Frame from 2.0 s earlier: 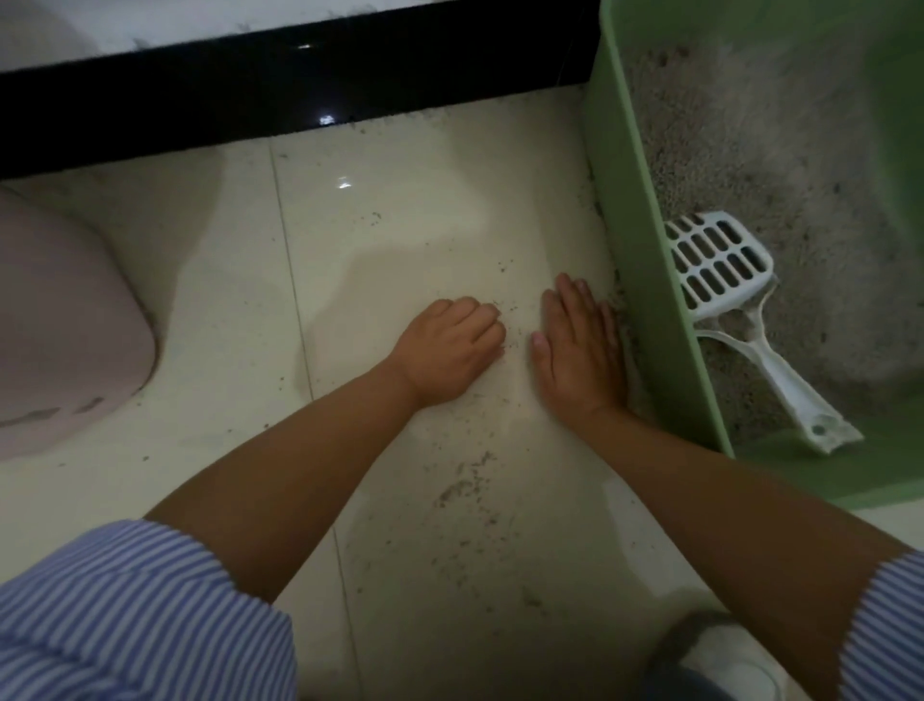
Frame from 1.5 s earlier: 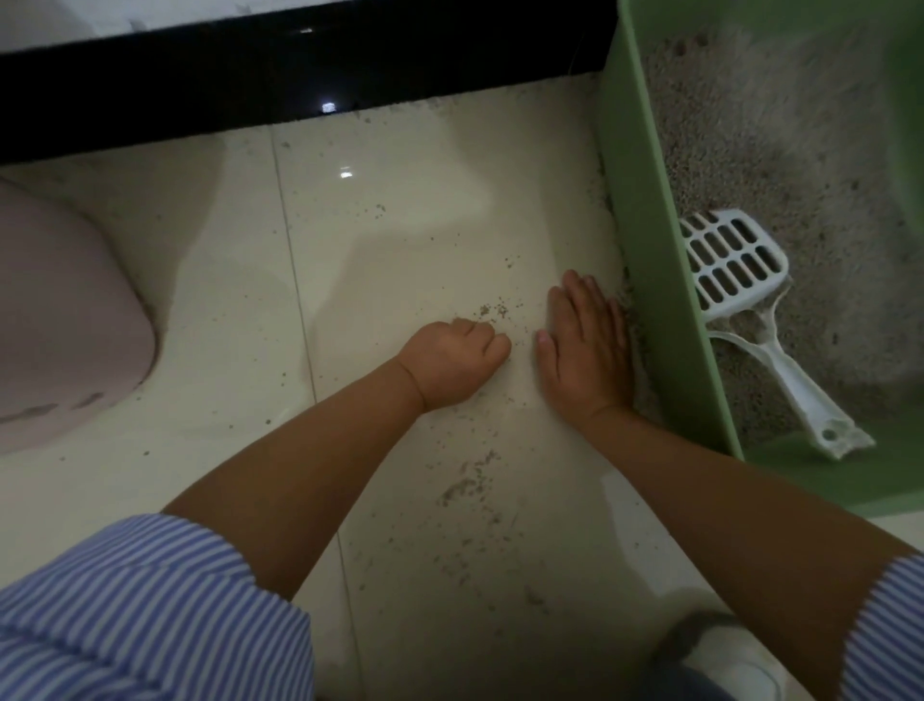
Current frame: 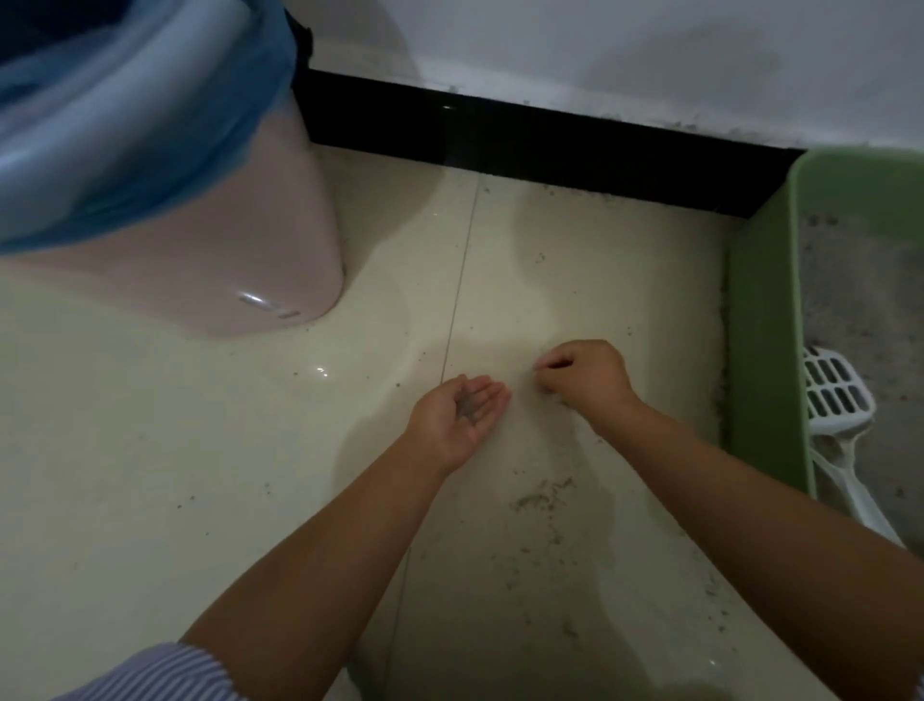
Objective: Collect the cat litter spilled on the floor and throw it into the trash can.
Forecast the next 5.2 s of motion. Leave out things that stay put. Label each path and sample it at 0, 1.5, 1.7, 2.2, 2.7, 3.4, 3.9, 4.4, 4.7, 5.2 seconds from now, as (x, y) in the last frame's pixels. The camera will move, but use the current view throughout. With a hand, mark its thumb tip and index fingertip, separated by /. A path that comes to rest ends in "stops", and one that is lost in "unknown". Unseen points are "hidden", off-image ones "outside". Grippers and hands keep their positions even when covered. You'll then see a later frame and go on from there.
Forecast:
handful of gray cat litter: (468, 408) (486, 419) (484, 425) (487, 415) (488, 413) (473, 407) (467, 416) (470, 424) (468, 433) (343, 451)
left hand: (469, 381)/(496, 387) (484, 396)/(509, 405) (482, 408)/(499, 412) (478, 393)/(512, 400) (481, 393)/(508, 400) (465, 383)/(498, 397) (453, 388)/(488, 403) (458, 400)/(492, 412) (464, 421)/(491, 417) (341, 431)/(348, 437)
right hand: (539, 371)/(532, 364) (564, 377)/(560, 369) (562, 414)/(566, 378) (567, 388)/(548, 382) (551, 355)/(546, 349) (612, 458)/(600, 443) (562, 404)/(568, 395) (572, 392)/(562, 393) (501, 423)/(495, 416) (440, 458)/(444, 439)

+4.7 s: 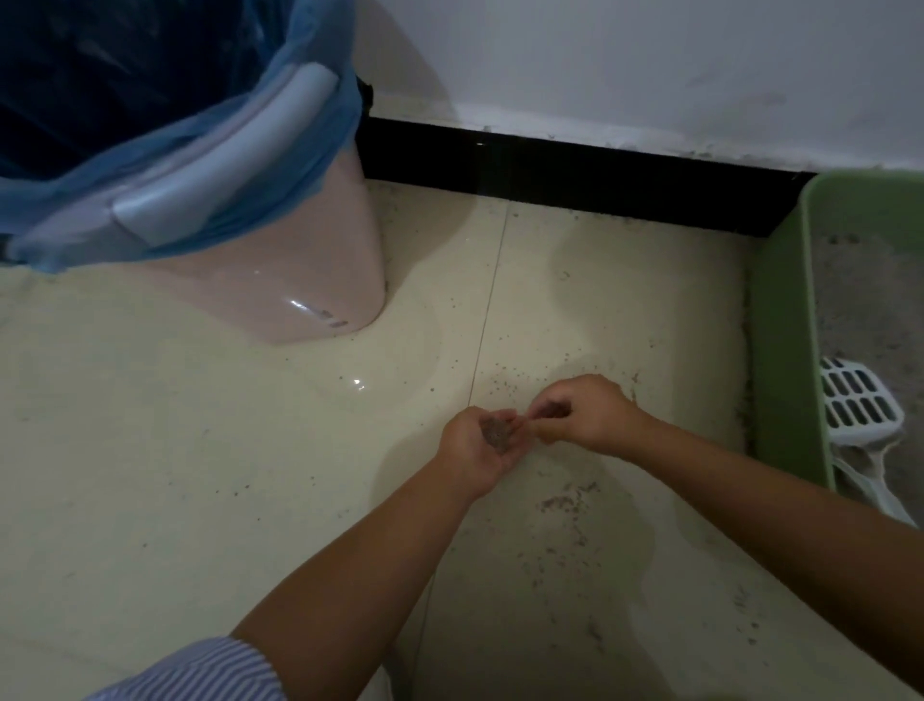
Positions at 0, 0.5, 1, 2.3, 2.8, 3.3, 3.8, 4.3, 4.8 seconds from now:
handful of gray cat litter: (497, 434) (382, 447) (448, 414) hidden hidden hidden hidden hidden hidden
loose gray cat litter granules: (595, 408) (603, 407) (608, 388) (558, 496) stops
left hand: (494, 424)/(518, 418) (381, 429)/(388, 433) (443, 406)/(455, 401) (481, 405)/(479, 428) (436, 347)/(432, 365) (413, 369)/(405, 389) (373, 413)/(369, 440) (363, 465)/(361, 493) (325, 474)/(325, 501)
right hand: (528, 424)/(523, 418) (470, 458)/(474, 444) (524, 415)/(538, 394) (648, 418)/(676, 379) (536, 334)/(539, 307) (526, 258)/(536, 222) (516, 462)/(489, 435) (471, 383)/(469, 347) (393, 333)/(403, 293)

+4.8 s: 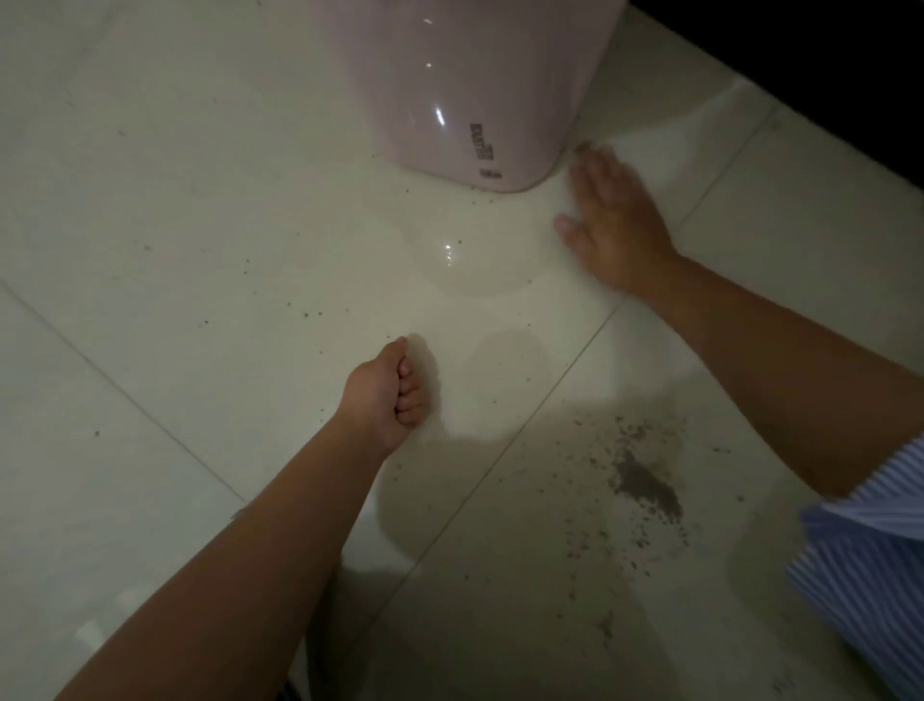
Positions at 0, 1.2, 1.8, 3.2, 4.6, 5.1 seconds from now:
handful of gray cat litter: hidden (330, 405) (515, 404) (555, 424) (492, 424) (470, 419)
loose gray cat litter granules: (645, 486) (645, 486) (645, 486) (645, 486) (645, 486) (629, 464)
left hand: (404, 339)/(397, 370) (329, 369)/(338, 391) (519, 361)/(529, 394) (560, 385)/(578, 417) (495, 389)/(513, 415) (471, 383)/(488, 407)
right hand: (550, 215)/(574, 171) (456, 488)/(462, 452) (613, 414)/(619, 360) (775, 522)/(805, 484) (550, 544)/(537, 485) (542, 540)/(536, 464)

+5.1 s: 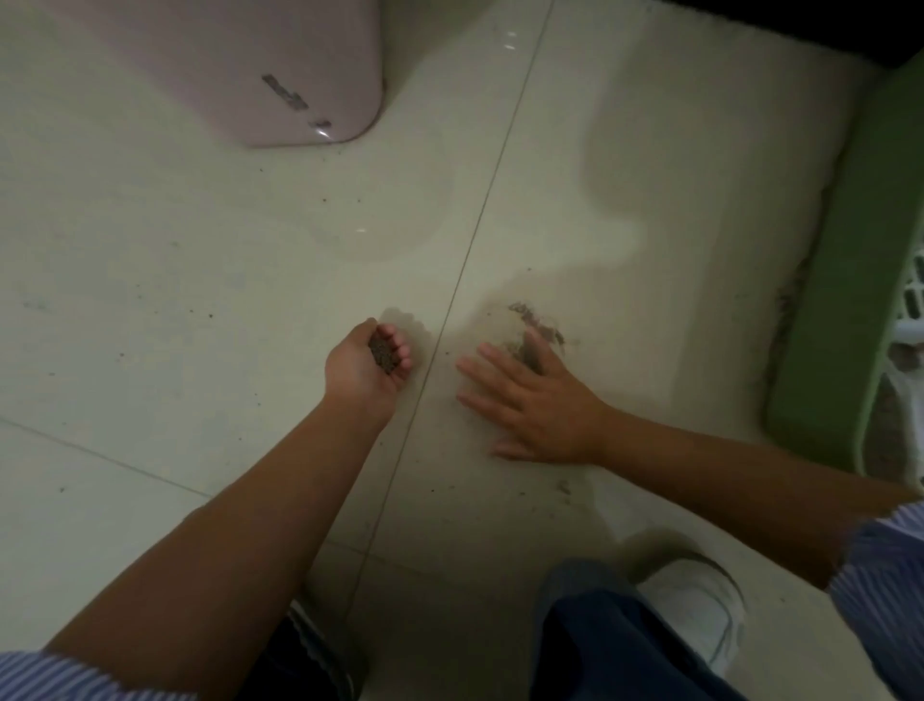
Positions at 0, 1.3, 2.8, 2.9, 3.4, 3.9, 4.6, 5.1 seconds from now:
handful of gray cat litter: (383, 350) (406, 348) (431, 367) (436, 370) (408, 363) (438, 375) (454, 378) (429, 373)
loose gray cat litter granules: (533, 340) (527, 356) hidden hidden (512, 361) (529, 362) (514, 372) (518, 362)
left hand: (376, 320)/(390, 332) (399, 321)/(413, 330) (425, 343)/(453, 345) (432, 346)/(459, 349) (411, 342)/(426, 343) (432, 346)/(464, 354) (450, 347)/(478, 354) (425, 350)/(450, 352)
right hand: (479, 430)/(458, 371) (493, 322)/(502, 278) (453, 346)/(452, 343) (460, 340)/(464, 342) (500, 366)/(517, 377) (547, 391)/(538, 376) (470, 371)/(468, 361) (516, 369)/(521, 370)

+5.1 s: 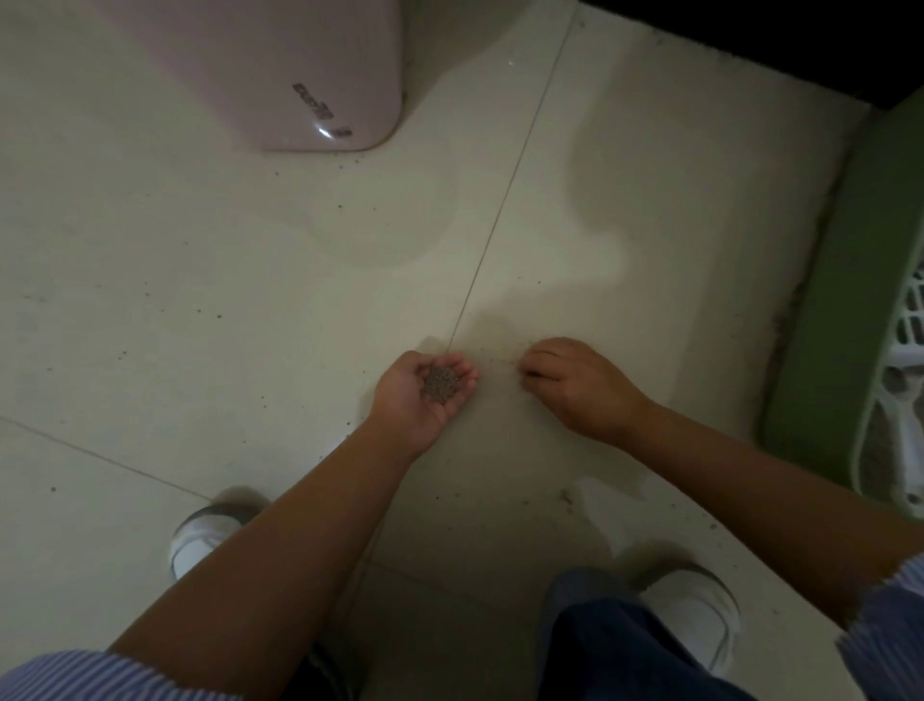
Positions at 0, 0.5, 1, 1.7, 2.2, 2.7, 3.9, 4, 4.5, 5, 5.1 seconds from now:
handful of gray cat litter: (440, 382) (448, 388) (451, 387) (451, 387) (454, 387) (469, 400) (461, 402) (464, 402) (478, 387) (426, 348) (406, 356)
loose gray cat litter granules: (527, 373) (548, 367) (536, 369) (533, 371) (537, 374) hidden (546, 379) (545, 376) (563, 381) hidden hidden
left hand: (436, 359)/(463, 362) (445, 356)/(474, 365) (434, 349)/(476, 363) (451, 370)/(474, 369) (445, 350)/(479, 366) (464, 367)/(494, 382) (459, 374)/(491, 391) (460, 374)/(492, 390) (475, 359)/(490, 372) (424, 320)/(455, 332) (406, 326)/(437, 335)
right hand: (524, 380)/(528, 382) (563, 406)/(550, 363) (562, 394)/(558, 392) (544, 398)/(535, 370) (580, 424)/(559, 406) (483, 381)/(483, 367) (591, 445)/(573, 423) (559, 420)/(560, 404) (570, 348)/(574, 360) (546, 378)/(552, 386) (509, 380)/(504, 362)

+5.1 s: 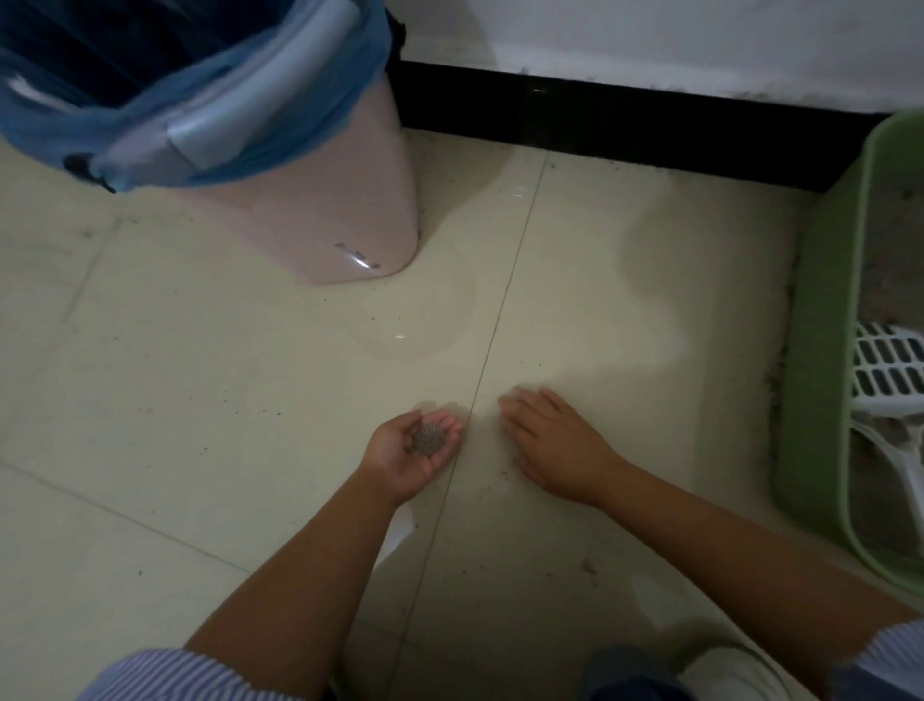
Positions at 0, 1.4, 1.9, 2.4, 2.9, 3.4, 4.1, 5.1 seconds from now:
handful of gray cat litter: (426, 438) (456, 458) (455, 458) (477, 455) (471, 467) (467, 462) (422, 449) (440, 472)
left hand: (426, 412)/(451, 418) (455, 436)/(478, 443) (455, 437)/(477, 447) (478, 436)/(489, 444) (475, 445)/(488, 454) (469, 441)/(481, 450) (421, 429)/(434, 431) (443, 450)/(452, 456)
right hand: (517, 454)/(516, 438) (572, 479)/(572, 464) (553, 425)/(551, 425) (587, 484)/(576, 461) (541, 451)/(565, 465) (567, 444)/(560, 452) (579, 483)/(564, 460) (562, 472)/(578, 446)

